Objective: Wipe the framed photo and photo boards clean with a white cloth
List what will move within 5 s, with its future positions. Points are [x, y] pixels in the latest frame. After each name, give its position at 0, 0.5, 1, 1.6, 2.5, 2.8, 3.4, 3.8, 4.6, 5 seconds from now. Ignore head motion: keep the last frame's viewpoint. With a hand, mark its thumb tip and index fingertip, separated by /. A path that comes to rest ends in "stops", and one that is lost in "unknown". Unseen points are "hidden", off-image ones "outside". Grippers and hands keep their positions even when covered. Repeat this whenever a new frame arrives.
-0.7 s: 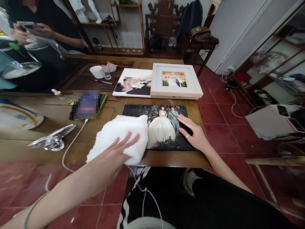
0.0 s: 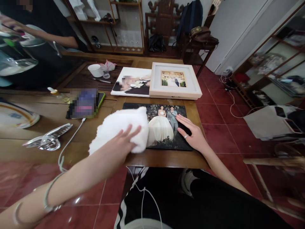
white cloth: [122, 132] [133, 111] [134, 138] [142, 111] [157, 111] [151, 130] [155, 117] [158, 150] [164, 108] [148, 109]
left hand: [121, 152]/[133, 149] [131, 127]/[142, 128] [142, 157]/[147, 155] [146, 124]/[153, 123] [161, 124]/[166, 123] [163, 150]/[165, 142] [168, 132]/[170, 127] [173, 170]/[170, 165] [168, 115]/[169, 120] [152, 119]/[156, 122]
right hand: [179, 128]/[175, 117] [178, 128]/[175, 117] [178, 128]/[174, 117] [178, 128]/[175, 117] [178, 128]/[175, 116] [179, 128]/[175, 116] [184, 125]/[178, 115] [181, 126]/[178, 114] [178, 129]/[175, 118] [178, 129]/[175, 117]

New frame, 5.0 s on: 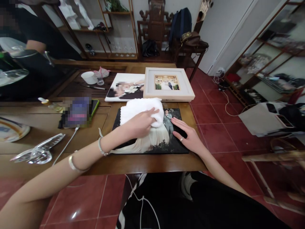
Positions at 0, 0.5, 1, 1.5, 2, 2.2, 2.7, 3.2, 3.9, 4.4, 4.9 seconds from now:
white cloth: [142, 113] [148, 154] [142, 114] [136, 137] [136, 134] [139, 152] [120, 112] [124, 144] [109, 135] [119, 127] [138, 142]
left hand: [147, 123]/[151, 126] [158, 177]/[163, 172] [145, 126]/[154, 126] [136, 157]/[144, 160] [140, 154]/[146, 157] [141, 175]/[146, 180] [121, 126]/[130, 130] [120, 165]/[130, 175] [108, 154]/[113, 164] [116, 142]/[127, 147] [143, 166]/[151, 162]

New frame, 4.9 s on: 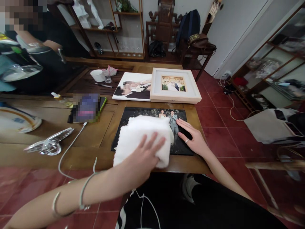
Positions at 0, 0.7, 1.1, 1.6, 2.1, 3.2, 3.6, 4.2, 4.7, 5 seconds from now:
white cloth: [143, 141] [150, 119] [154, 148] [162, 127] [148, 133] [153, 144] [153, 118] [148, 124] [154, 149] [137, 130]
left hand: [147, 165]/[155, 161] [157, 134]/[164, 132] [164, 164]/[166, 162] [176, 141]/[176, 138] [159, 151]/[161, 149] [165, 160]/[166, 157] [160, 132]/[166, 130] [154, 137]/[160, 136] [160, 169]/[162, 169] [141, 148]/[148, 150]
right hand: [179, 133]/[175, 121] [179, 133]/[176, 122] [179, 133]/[175, 121] [187, 128]/[183, 116] [180, 132]/[175, 123] stops

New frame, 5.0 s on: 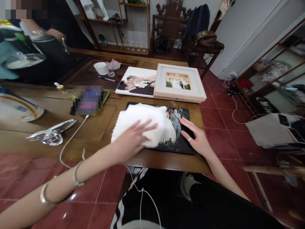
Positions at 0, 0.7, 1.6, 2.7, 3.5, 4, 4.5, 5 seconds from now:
white cloth: [139, 125] [125, 134] [150, 136] [169, 136] [172, 116] [126, 114] [113, 120] [100, 125]
left hand: [143, 144]/[149, 146] [126, 150]/[133, 156] [155, 154]/[162, 153] [184, 154]/[183, 150] [185, 124]/[182, 128] [133, 130]/[136, 134] unknown
right hand: [182, 131]/[179, 120] [182, 131]/[179, 120] [182, 131]/[179, 120] [192, 127]/[188, 115] [183, 131]/[179, 121] [183, 131]/[180, 120] [158, 150]/[161, 124] [145, 148]/[135, 134]

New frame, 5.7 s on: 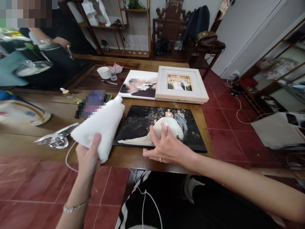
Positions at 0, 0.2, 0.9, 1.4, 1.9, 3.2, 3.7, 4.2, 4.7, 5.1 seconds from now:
white cloth: [100, 128] [101, 128] [110, 124] [143, 136] [128, 131] [119, 127] [118, 126] [131, 112] [133, 133] [136, 113]
dark wedding photo board with white back and stand: [160, 128] [161, 127] [214, 73] [195, 103] [171, 124] [161, 127] stops
left hand: [99, 132]/[98, 129] [101, 133]/[98, 130] [118, 138]/[116, 143] [163, 157]/[165, 153] [143, 152]/[137, 153] [139, 146]/[129, 145] [138, 142]/[129, 145] [135, 122]/[137, 126] [139, 147]/[146, 150] [140, 126]/[145, 128]
right hand: [151, 149]/[147, 148] [155, 141]/[140, 145] [205, 119]/[228, 110] [190, 127]/[209, 114] [207, 133]/[205, 128] [189, 135]/[201, 146] [185, 125]/[186, 117] [180, 129]/[178, 120] stops

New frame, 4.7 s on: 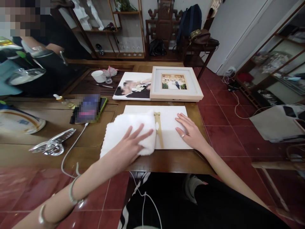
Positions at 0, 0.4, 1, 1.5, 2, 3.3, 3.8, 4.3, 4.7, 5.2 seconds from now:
white cloth: [129, 135] [131, 115] [125, 152] [133, 115] [145, 130] [156, 118] [159, 132] [166, 144] [156, 116] [171, 111]
left hand: [136, 149]/[143, 152] [136, 128]/[141, 129] [130, 166]/[139, 171] [145, 128]/[145, 130] [151, 145]/[159, 146] [167, 130]/[169, 132] [172, 147]/[174, 144] [182, 161]/[181, 159] [162, 129]/[165, 130] [174, 118]/[177, 121]
right hand: [177, 128]/[173, 119] [177, 128]/[173, 119] [176, 129]/[173, 120] [178, 129]/[174, 119] [178, 129]/[174, 119] [181, 126]/[176, 116] [183, 125]/[177, 114] [182, 124]/[177, 114] [179, 128]/[175, 117] [180, 128]/[174, 118]

